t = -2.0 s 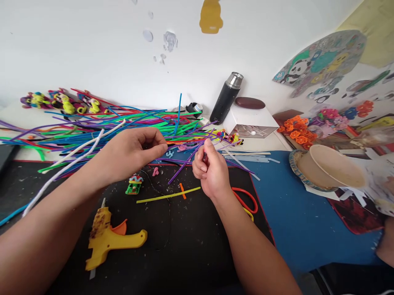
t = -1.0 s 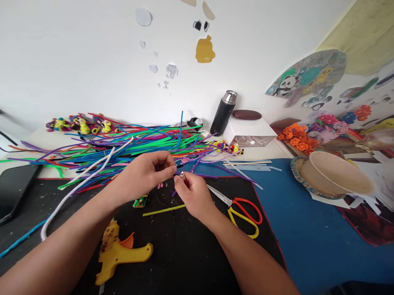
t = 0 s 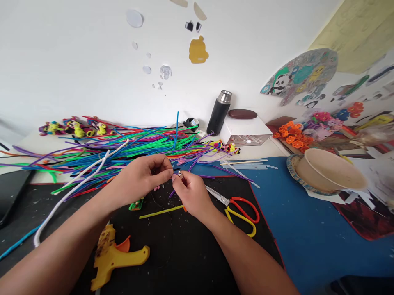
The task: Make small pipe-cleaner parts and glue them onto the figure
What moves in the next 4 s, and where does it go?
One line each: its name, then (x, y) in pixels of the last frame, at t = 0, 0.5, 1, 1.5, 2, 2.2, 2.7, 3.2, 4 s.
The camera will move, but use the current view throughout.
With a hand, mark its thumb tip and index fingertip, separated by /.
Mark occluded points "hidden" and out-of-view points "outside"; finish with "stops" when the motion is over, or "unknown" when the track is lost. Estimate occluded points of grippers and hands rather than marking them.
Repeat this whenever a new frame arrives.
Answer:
small pink lighter: (180, 175) (189, 167) (191, 164) (193, 164) (192, 165) (191, 166) (190, 165) (181, 175) (179, 177)
left hand: (176, 173)/(167, 179) (175, 170)/(169, 176) (172, 168)/(168, 174) (175, 171)/(172, 178) (182, 166)/(171, 176) (182, 166)/(173, 175) (177, 163)/(167, 170) (175, 163)/(168, 169) (181, 169)/(171, 174)
right hand: (171, 177)/(182, 187) (182, 164)/(185, 180) (187, 159)/(184, 173) (184, 162)/(188, 174) (182, 164)/(185, 173) (179, 166)/(187, 174) (182, 163)/(181, 174) (171, 172)/(181, 188) (169, 178)/(178, 190)

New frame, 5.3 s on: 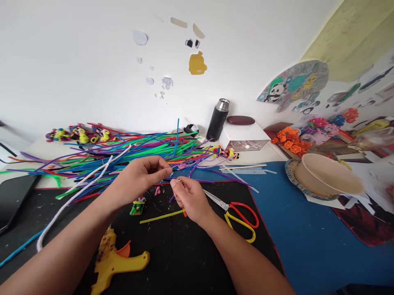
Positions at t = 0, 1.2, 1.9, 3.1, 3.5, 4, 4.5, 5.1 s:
small pink lighter: (180, 180) (181, 181) (180, 179) (181, 178) (189, 170) (188, 174) (187, 175) (213, 158)
short black pipe-cleaner piece: (173, 171) (175, 173) (175, 173) (174, 172) (175, 173) (176, 172) (175, 173) (190, 188)
left hand: (178, 170)/(169, 176) (178, 171)/(170, 177) (179, 175)/(171, 179) (178, 170)/(169, 176) (179, 172)/(169, 178) (180, 171)/(171, 178) (180, 172)/(171, 177) (190, 189)/(185, 193)
right hand: (170, 179)/(180, 194) (168, 181)/(180, 192) (169, 180)/(180, 191) (172, 177)/(179, 189) (182, 168)/(182, 176) (176, 175)/(183, 181) (175, 176)/(181, 182) (208, 152)/(207, 159)

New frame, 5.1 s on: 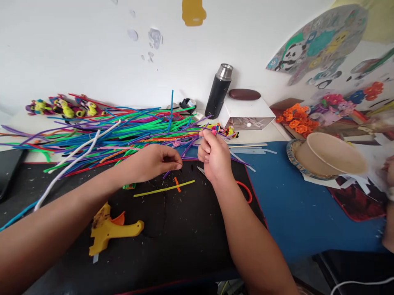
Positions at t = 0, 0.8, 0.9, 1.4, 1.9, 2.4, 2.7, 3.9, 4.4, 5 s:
small pink lighter: (208, 134) (205, 139) (204, 140) (205, 137) (205, 137) (204, 135) (187, 143) (181, 149) (172, 155) (170, 161)
short black pipe-cleaner piece: (183, 165) (189, 166) (190, 166) (193, 167) hidden hidden hidden hidden hidden hidden
short black pipe-cleaner piece: hidden hidden hidden hidden hidden (178, 153) (168, 157) (166, 155) (160, 153) (161, 155)
left hand: (183, 166)/(178, 170) (194, 163)/(194, 163) (193, 163)/(193, 163) (188, 162)/(191, 166) (192, 164)/(193, 167) (175, 154)/(173, 156) (165, 155)/(160, 158) (164, 157)/(160, 162) (158, 148)/(154, 155) (161, 151)/(156, 158)
right hand: (203, 126)/(201, 135) (201, 121)/(196, 135) (201, 121)/(195, 135) (202, 124)/(196, 134) (201, 122)/(195, 136) (198, 123)/(193, 137) (173, 139)/(178, 149) (165, 148)/(171, 156) (165, 147)/(169, 168) (157, 161)/(171, 173)

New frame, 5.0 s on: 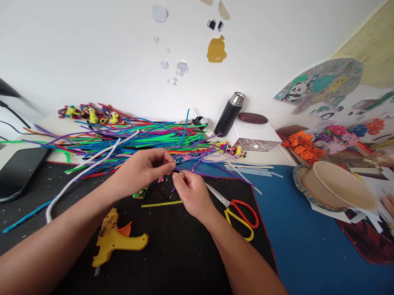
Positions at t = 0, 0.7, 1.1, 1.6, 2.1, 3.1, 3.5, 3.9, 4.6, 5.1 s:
small pink lighter: (183, 175) (180, 174) (183, 174) (183, 172) (188, 171) (195, 165) (194, 164) (191, 167) (203, 161) (228, 156)
left hand: (178, 165)/(170, 170) (179, 168)/(172, 173) (179, 168)/(171, 174) (180, 168)/(171, 175) (177, 163)/(170, 170) (179, 172)/(178, 171) (183, 164)/(171, 179) (181, 169)/(173, 177) (176, 165)/(169, 173) (178, 173)/(171, 178)
right hand: (172, 174)/(182, 187) (171, 176)/(178, 187) (173, 174)/(181, 186) (173, 171)/(183, 184) (177, 167)/(182, 183) (185, 162)/(189, 173) (185, 163)/(187, 172) (181, 165)/(186, 175) (195, 156)/(193, 167) (226, 143)/(223, 156)

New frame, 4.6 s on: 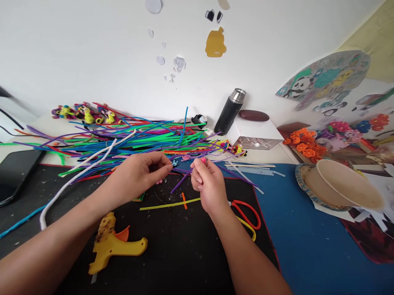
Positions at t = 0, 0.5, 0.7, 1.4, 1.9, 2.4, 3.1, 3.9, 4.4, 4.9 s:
small pink lighter: (203, 161) (229, 156) (228, 158) (222, 158) (221, 156) (224, 158) (222, 161) stops
short black pipe-cleaner piece: (175, 169) (177, 173) (178, 173) (177, 172) (184, 182) hidden hidden hidden hidden hidden
left hand: (175, 167)/(168, 174) (177, 174)/(170, 180) (176, 174)/(170, 180) (176, 173)/(169, 179) (182, 183)/(176, 188) (196, 177)/(197, 183) (198, 181)/(194, 183) (199, 178)/(198, 182) stops
right hand: (194, 157)/(193, 168) (227, 142)/(224, 155) (226, 141)/(223, 155) (219, 143)/(216, 157) (220, 143)/(214, 156) (222, 140)/(216, 155) (223, 141)/(214, 156) (219, 143)/(212, 157) stops

